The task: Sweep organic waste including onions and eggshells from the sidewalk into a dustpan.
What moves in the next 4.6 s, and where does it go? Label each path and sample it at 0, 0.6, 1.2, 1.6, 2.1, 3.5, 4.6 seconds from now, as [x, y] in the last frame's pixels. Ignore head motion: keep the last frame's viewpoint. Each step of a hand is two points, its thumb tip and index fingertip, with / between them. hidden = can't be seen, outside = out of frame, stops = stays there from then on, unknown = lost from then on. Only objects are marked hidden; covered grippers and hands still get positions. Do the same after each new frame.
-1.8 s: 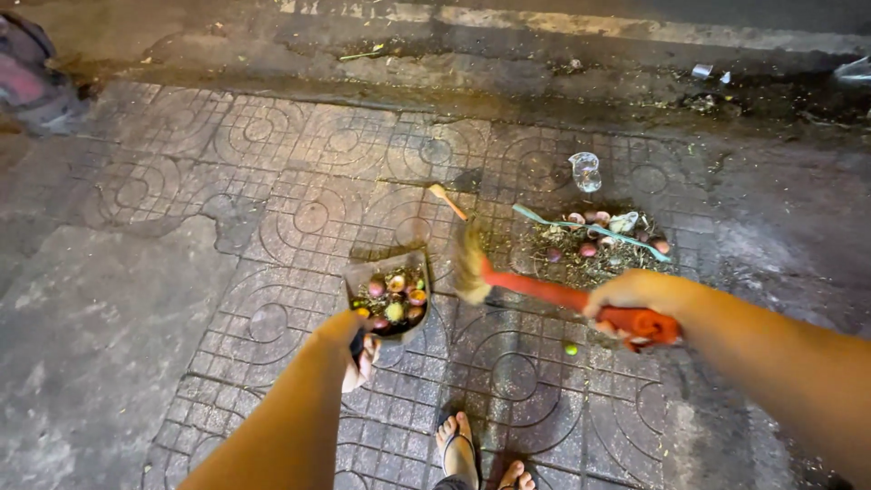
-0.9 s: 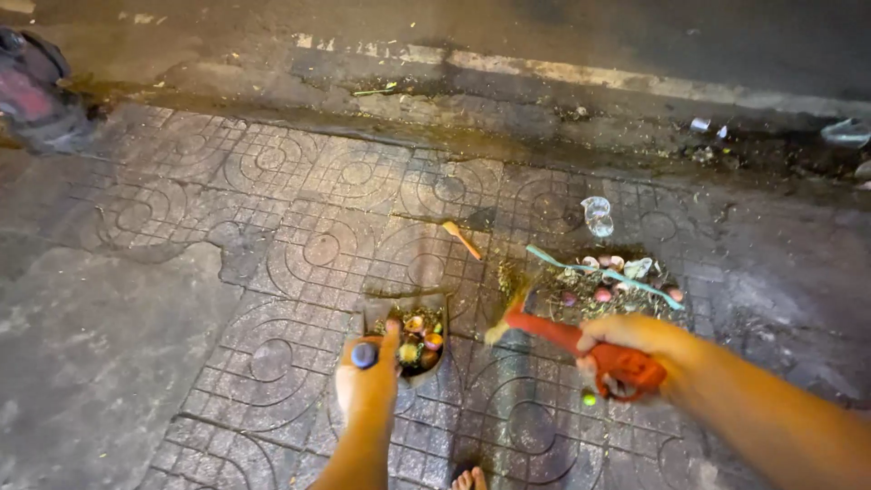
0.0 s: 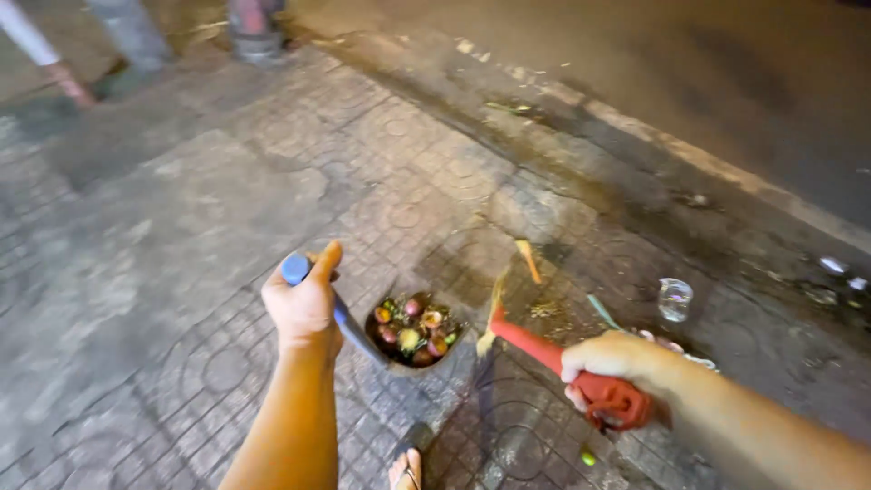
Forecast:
red-handled straw broom: [533, 347] [312, 366] outside outside outside hidden hidden
gray dustpan with long blue handle: [412, 327] [146, 396] outside outside outside hidden hidden
bunch of purple peels and food scraps: [412, 331] [144, 402] outside outside outside hidden hidden
left hand: [333, 248]/[324, 265] outside outside outside unknown
right hand: [566, 377]/[569, 385] [326, 352]/[329, 359] outside outside outside unknown

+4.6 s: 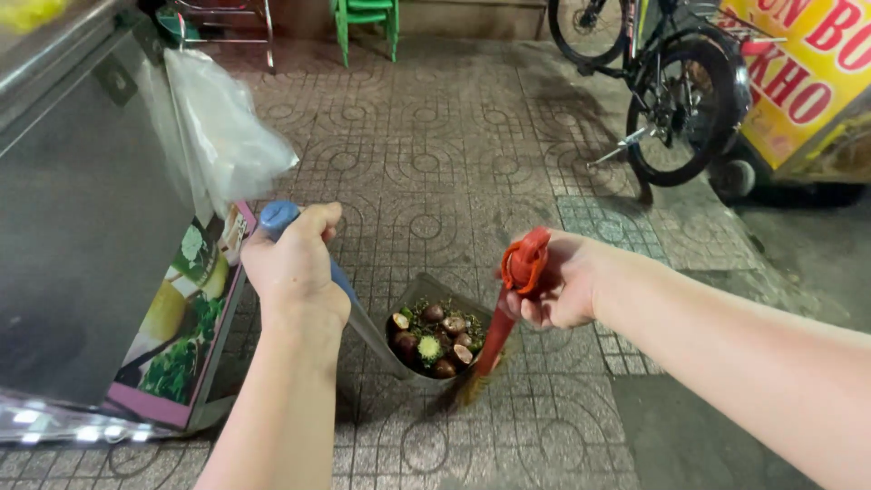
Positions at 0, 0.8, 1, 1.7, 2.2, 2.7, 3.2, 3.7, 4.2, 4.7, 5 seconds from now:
red-handled straw broom: [499, 329] [349, 136] [314, 131] [173, 123] [109, 110] [81, 120] [54, 146] [37, 148] [34, 148] [29, 139] [7, 144]
gray dustpan with long blue handle: [435, 331] [312, 116] [281, 108] [132, 108] [69, 93] [51, 102] [22, 126] outside outside outside outside
bunch of purple peels and food scraps: [434, 339] [318, 170] [289, 165] [155, 165] [96, 150] [74, 155] [47, 175] [24, 183] [4, 173] outside outside
left hand: [332, 202]/[312, 210] [233, 73]/[226, 76] [197, 74]/[192, 75] [29, 82]/[25, 85] outside outside outside outside outside outside outside
right hand: [511, 243]/[499, 271] [335, 107]/[338, 114] [296, 107]/[300, 116] [151, 101]/[158, 112] [78, 89]/[88, 98] [47, 105]/[58, 114] [16, 133]/[26, 139] [3, 133]/[14, 142] [2, 122]/[13, 132] [2, 119]/[11, 127] outside/[6, 139]

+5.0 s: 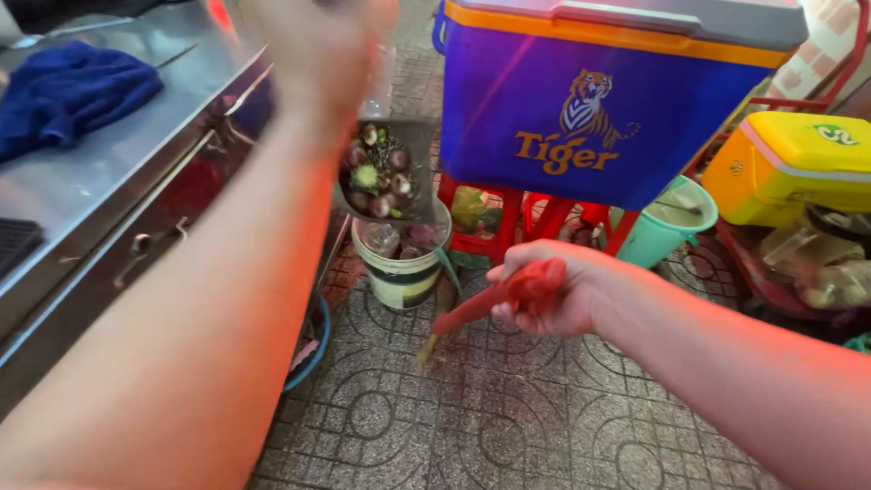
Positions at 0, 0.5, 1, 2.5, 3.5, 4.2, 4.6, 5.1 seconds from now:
red-handled straw broom: [479, 306] [479, 346] [465, 348] [450, 290] [432, 290] [415, 426] outside outside
gray dustpan with long blue handle: [384, 171] [374, 180] [332, 185] [297, 140] [315, 359] outside outside outside
bunch of purple peels and food scraps: [377, 174] [388, 212] [355, 211] hidden [335, 127] [335, 127] hidden hidden
left hand: [409, 46]/[398, 40] [399, 394]/[416, 384] [400, 345]/[407, 317] [371, 289]/[367, 307] [391, 402]/[401, 422] outside outside outside
right hand: [503, 269]/[497, 276] [492, 313]/[489, 318] [474, 317]/[470, 325] [467, 282]/[460, 280] [441, 274]/[439, 269] [456, 401]/[456, 396] outside outside

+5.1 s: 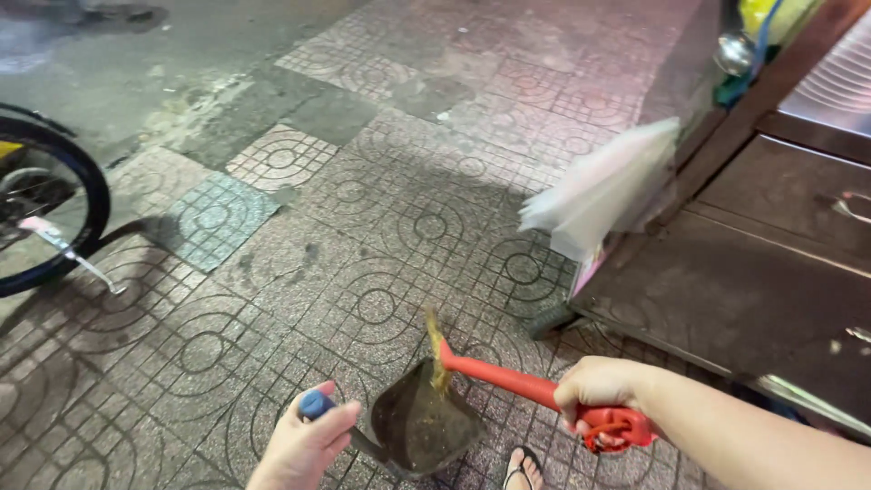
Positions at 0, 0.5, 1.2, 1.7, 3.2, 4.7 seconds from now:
red-handled straw broom: [510, 381] [547, 323] [468, 179] [412, 137] [435, 5] outside
gray dustpan with long blue handle: [423, 419] [456, 399] [408, 229] [355, 183] [388, 37] outside
left hand: [340, 399]/[335, 394] [366, 356]/[349, 370] [322, 186]/[311, 210] [287, 139]/[286, 160] outside outside
right hand: [570, 422]/[566, 419] [614, 345]/[604, 346] [489, 173]/[488, 190] [436, 126]/[441, 148] outside/[455, 22] outside

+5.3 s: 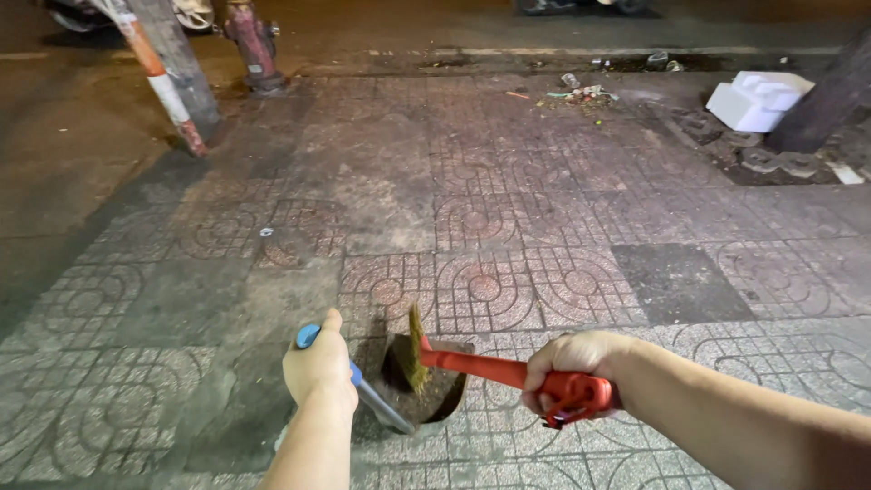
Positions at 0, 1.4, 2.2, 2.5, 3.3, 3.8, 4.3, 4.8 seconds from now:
red-handled straw broom: [490, 369] [560, 182] [570, 116] [568, 108] [589, 102] [594, 95] [553, 88] [552, 72]
gray dustpan with long blue handle: [423, 382] [494, 208] [508, 146] [512, 135] [523, 128] [524, 113] [499, 100] [493, 91]
left hand: [333, 310]/[335, 337] [437, 154]/[437, 174] [479, 98]/[470, 112] [483, 91]/[474, 106] [482, 93]/[472, 107] [482, 84]/[479, 91] [470, 76]/[462, 87] [464, 70]/[459, 77]
right hand: [530, 383]/[526, 390] [589, 178]/[585, 189] [591, 110]/[587, 125] [590, 104]/[589, 117] [612, 99]/[610, 109] [615, 95]/[615, 99] [582, 82]/[581, 88] [568, 74]/[570, 77]

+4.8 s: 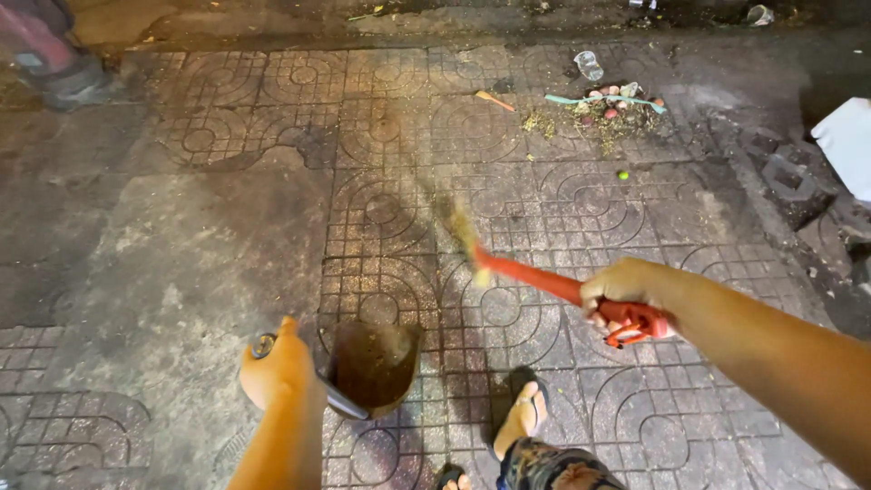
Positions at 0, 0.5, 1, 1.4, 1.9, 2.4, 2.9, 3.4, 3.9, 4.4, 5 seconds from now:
red-handled straw broom: [544, 280] [585, 216] [581, 186] [631, 142] [611, 152] [678, 103] [684, 101] [654, 28] [633, 34] outside outside
gray dustpan with long blue handle: [373, 366] [421, 276] [447, 171] [455, 143] [484, 113] [496, 92] [558, 58] [549, 36] [516, 23] [506, 19] [511, 9]
left hand: [290, 318]/[281, 331] [339, 226]/[336, 243] [374, 136]/[367, 150] [410, 95]/[399, 110] [462, 53]/[438, 74] [470, 17]/[450, 44] [509, 2]/[500, 18] outside outside outside outside
right hand: [584, 308]/[588, 313] [623, 230]/[629, 233] [637, 193]/[637, 200] [647, 170]/[654, 170] [615, 164]/[619, 170] [681, 114]/[690, 115] [694, 108]/[700, 109] [671, 47]/[675, 48] [669, 39]/[675, 42] outside [623, 1]/[626, 4]

